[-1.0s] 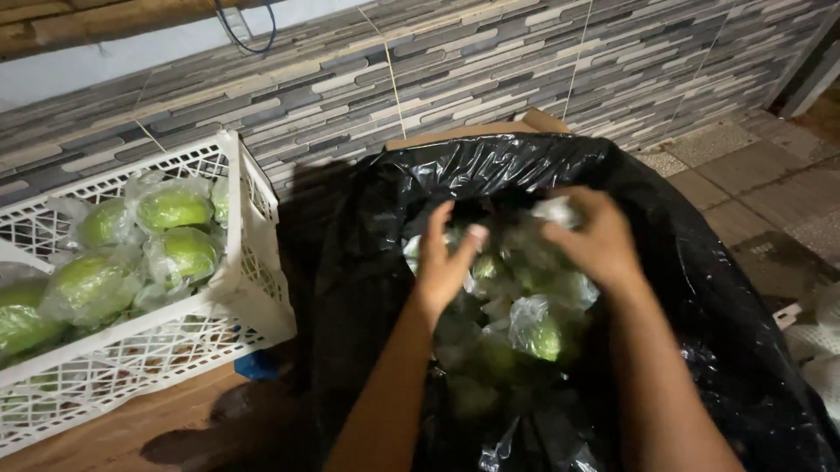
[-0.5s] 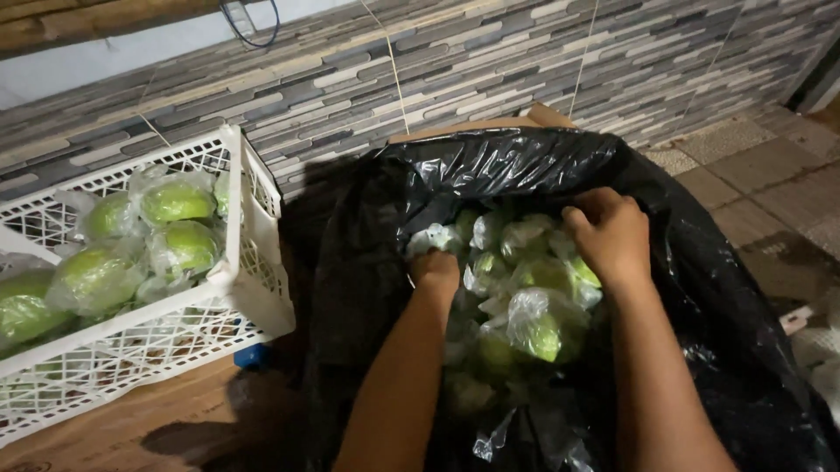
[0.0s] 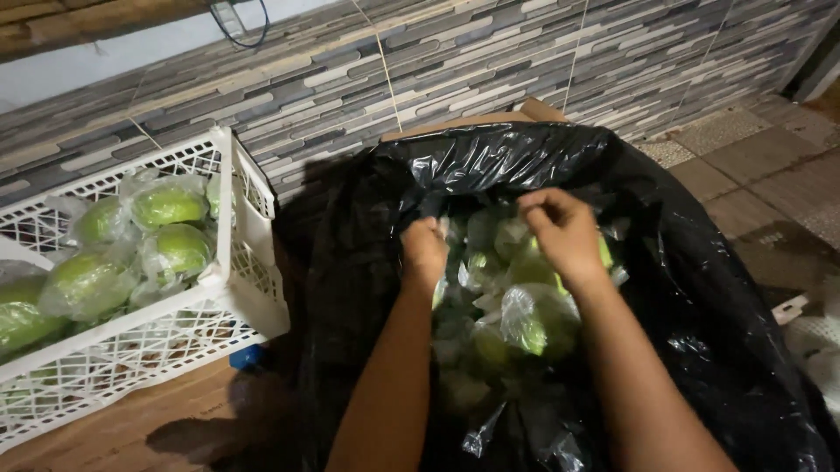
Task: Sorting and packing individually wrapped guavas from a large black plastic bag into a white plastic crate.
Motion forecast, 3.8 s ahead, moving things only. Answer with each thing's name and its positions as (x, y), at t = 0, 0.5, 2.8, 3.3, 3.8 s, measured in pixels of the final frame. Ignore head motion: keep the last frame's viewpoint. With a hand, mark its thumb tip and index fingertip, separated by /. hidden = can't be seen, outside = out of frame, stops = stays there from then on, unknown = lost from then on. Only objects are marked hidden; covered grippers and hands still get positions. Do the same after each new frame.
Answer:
plastic-wrapped green guava: (440, 260) (481, 232) (77, 231) hidden hidden
plastic-wrapped green guava: hidden hidden (444, 245) (444, 245) (427, 246)
left hand: (439, 231)/(444, 235) (465, 185)/(469, 179) (108, 241)/(35, 223) (62, 213)/(19, 199) (449, 226)/(452, 229)
right hand: (529, 211)/(520, 203) (462, 275)/(485, 202) unknown

